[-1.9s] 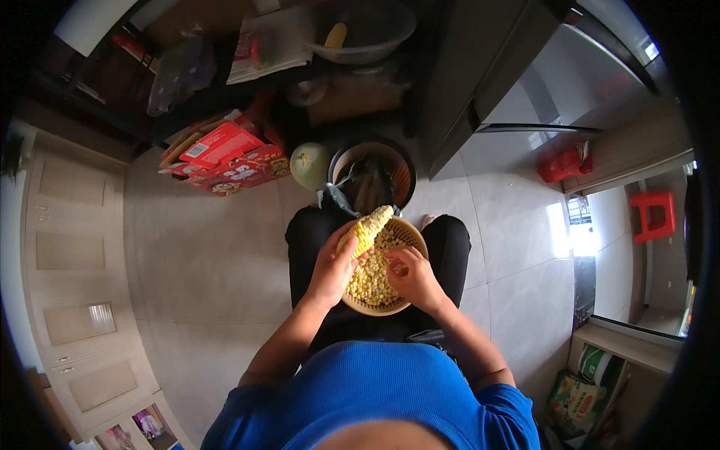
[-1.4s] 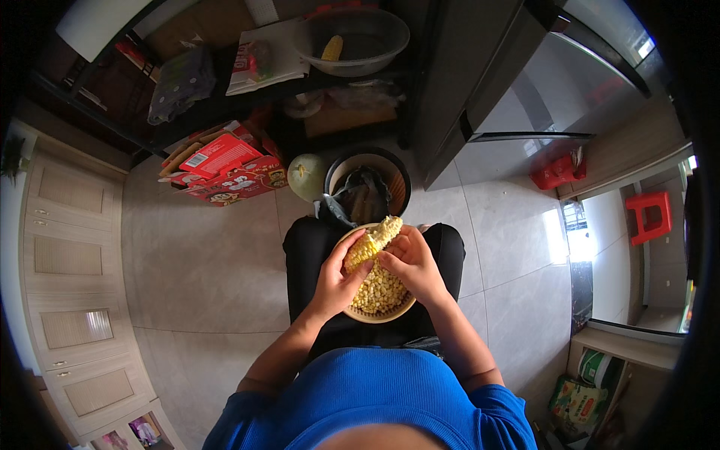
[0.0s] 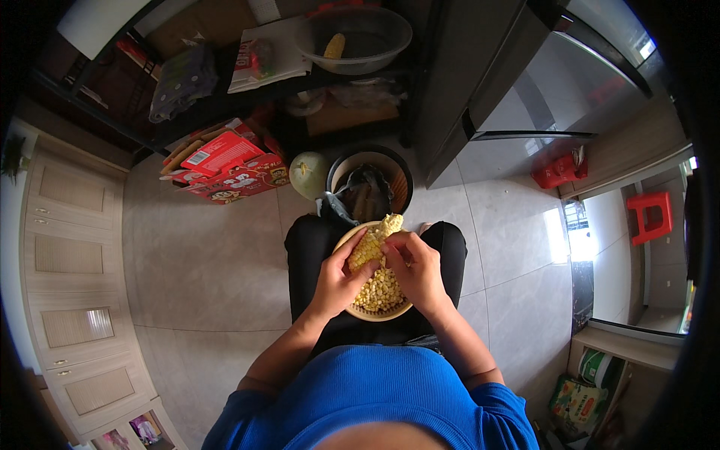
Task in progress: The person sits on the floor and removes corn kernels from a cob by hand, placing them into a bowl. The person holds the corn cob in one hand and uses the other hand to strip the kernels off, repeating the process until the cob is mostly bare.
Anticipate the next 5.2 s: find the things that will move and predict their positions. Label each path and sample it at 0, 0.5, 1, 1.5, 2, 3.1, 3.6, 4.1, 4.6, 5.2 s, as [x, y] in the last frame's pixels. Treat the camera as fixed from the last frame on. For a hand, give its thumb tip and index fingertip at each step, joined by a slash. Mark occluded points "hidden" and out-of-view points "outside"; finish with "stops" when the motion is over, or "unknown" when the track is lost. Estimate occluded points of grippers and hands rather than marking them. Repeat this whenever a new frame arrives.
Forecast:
left hand: [375, 263]/[368, 230] [377, 264]/[368, 229] [382, 266]/[371, 229] [385, 272]/[371, 230] [378, 272]/[367, 231] [377, 273]/[362, 234] [378, 280]/[373, 241] [380, 277]/[372, 237] [376, 265]/[361, 231] [370, 269]/[366, 240]
right hand: [387, 250]/[391, 240] [389, 248]/[386, 241] [393, 241]/[394, 234] [386, 256]/[389, 245] [385, 250]/[384, 249] [388, 268]/[388, 260] [389, 262]/[387, 253] [390, 259]/[390, 250] [395, 270]/[394, 262] [385, 255]/[381, 242]

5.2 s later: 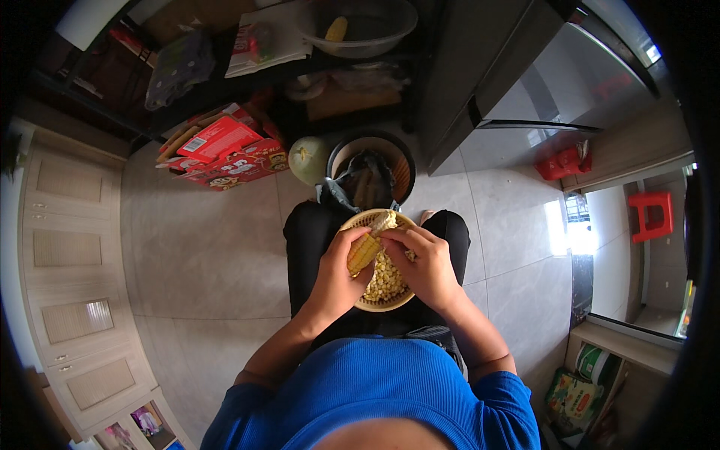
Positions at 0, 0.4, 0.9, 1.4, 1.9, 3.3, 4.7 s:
partly shelled corn cob: [370, 243] [371, 244] [370, 245] [355, 232] [364, 238] [374, 252] [364, 236]
left hand: [372, 259]/[368, 228] [374, 260]/[368, 231] [372, 259]/[369, 232] [367, 257]/[350, 220] [374, 261]/[364, 224] [379, 263]/[372, 238] [359, 227]/[359, 220]
right hand: [388, 245]/[384, 231] [389, 248]/[383, 235] [387, 247]/[385, 238] [395, 267]/[393, 259] [384, 248]/[383, 234] [389, 238]/[387, 239] [376, 247]/[383, 239]

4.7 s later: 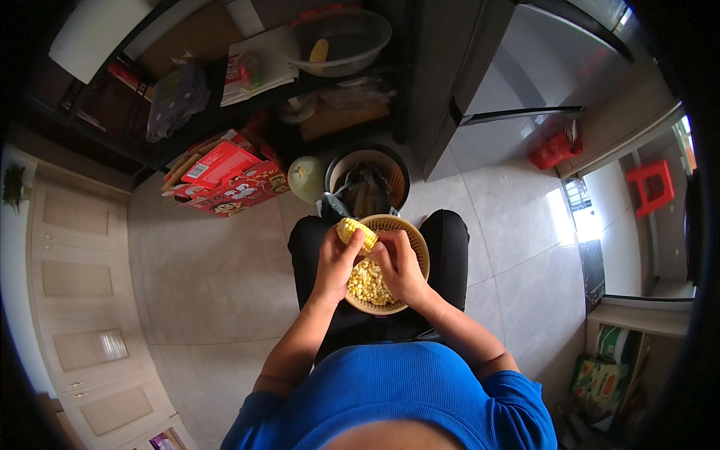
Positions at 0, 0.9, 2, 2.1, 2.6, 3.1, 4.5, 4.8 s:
right hand: [374, 249]/[381, 240] [372, 254]/[378, 235] [382, 236]/[381, 234] [378, 238]/[379, 236] [375, 248]/[381, 242] [385, 239]/[386, 241] [386, 252]/[391, 245] [394, 247]/[390, 248]

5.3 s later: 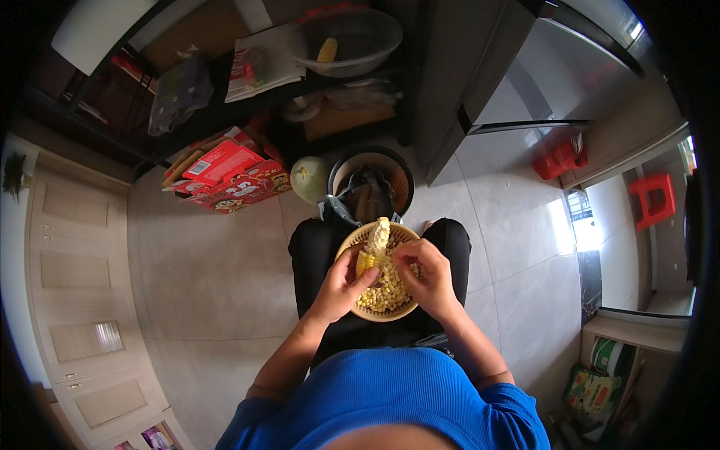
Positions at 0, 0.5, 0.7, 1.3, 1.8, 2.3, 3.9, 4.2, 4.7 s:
partly shelled corn cob: [372, 249] [377, 250] [377, 248] [381, 250] [378, 242] [378, 244] [375, 259] [372, 256] [378, 262]
left hand: [375, 269]/[374, 246] [381, 274]/[372, 246] [382, 273]/[372, 244] [390, 274]/[376, 244] [375, 261]/[374, 237] [379, 267]/[374, 239] [375, 268]/[376, 249] [380, 268]/[376, 241] [384, 275]/[377, 249]
right hand: [401, 261]/[400, 249] [390, 263]/[388, 253] [390, 258]/[387, 247] [393, 258]/[390, 250] [398, 255]/[398, 241] [398, 256]/[395, 244] [412, 235]/[403, 230] [396, 263]/[391, 249] [395, 264]/[394, 256]

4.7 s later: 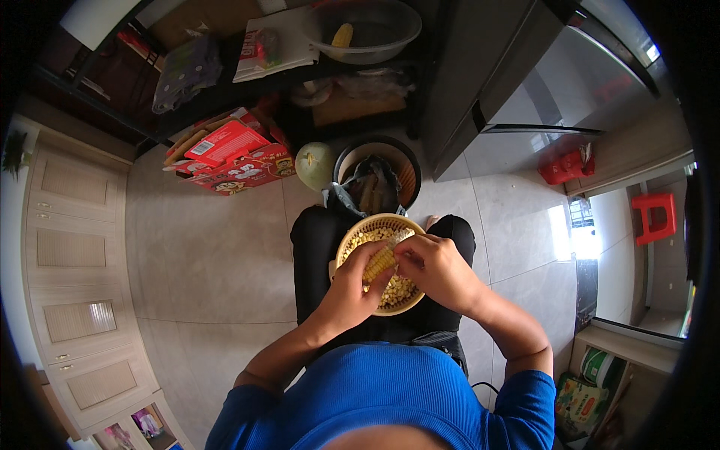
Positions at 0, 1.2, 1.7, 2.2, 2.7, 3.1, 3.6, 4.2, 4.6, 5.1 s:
partly shelled corn cob: [385, 256] [357, 234] [393, 261] [392, 258] [392, 257] [390, 254] [389, 254] [386, 254] [382, 251] [373, 256]
left hand: [390, 270]/[385, 243] [361, 255]/[348, 223] [396, 279]/[387, 248] [394, 277]/[384, 249] [393, 275]/[385, 244] [390, 273]/[383, 241] [386, 274]/[384, 242] [391, 274]/[382, 243] [383, 269]/[372, 239] [373, 273]/[374, 238]
right hand: [402, 259]/[401, 251] [404, 203]/[398, 193] [402, 259]/[399, 251] [398, 254]/[394, 248] [401, 262]/[398, 251] [399, 258]/[396, 247] [399, 259]/[395, 247] [401, 262]/[400, 249] [400, 263]/[402, 252] [397, 263]/[395, 252]

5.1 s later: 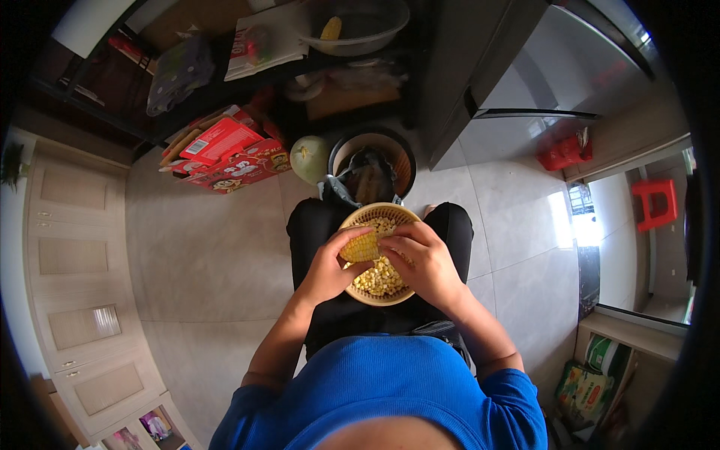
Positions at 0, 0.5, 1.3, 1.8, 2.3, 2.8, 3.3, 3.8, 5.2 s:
partly shelled corn cob: [369, 245] [371, 249] [373, 236] [374, 237] [376, 233] [380, 232] [381, 232] [380, 234] [376, 237]
left hand: [370, 263]/[369, 228] [371, 265]/[373, 235] [367, 240]/[364, 209] [361, 229]/[363, 210] [375, 232]/[363, 206] [376, 235]/[365, 206] [376, 238]/[363, 206] [373, 240]/[363, 207] [369, 241]/[364, 206]
right hand: [393, 251]/[391, 240] [396, 244]/[394, 236] [384, 239]/[381, 230] [379, 248]/[386, 228] [381, 245]/[388, 227] [389, 234]/[393, 229] [389, 237]/[396, 229] [385, 242]/[393, 231] [384, 244]/[387, 232]

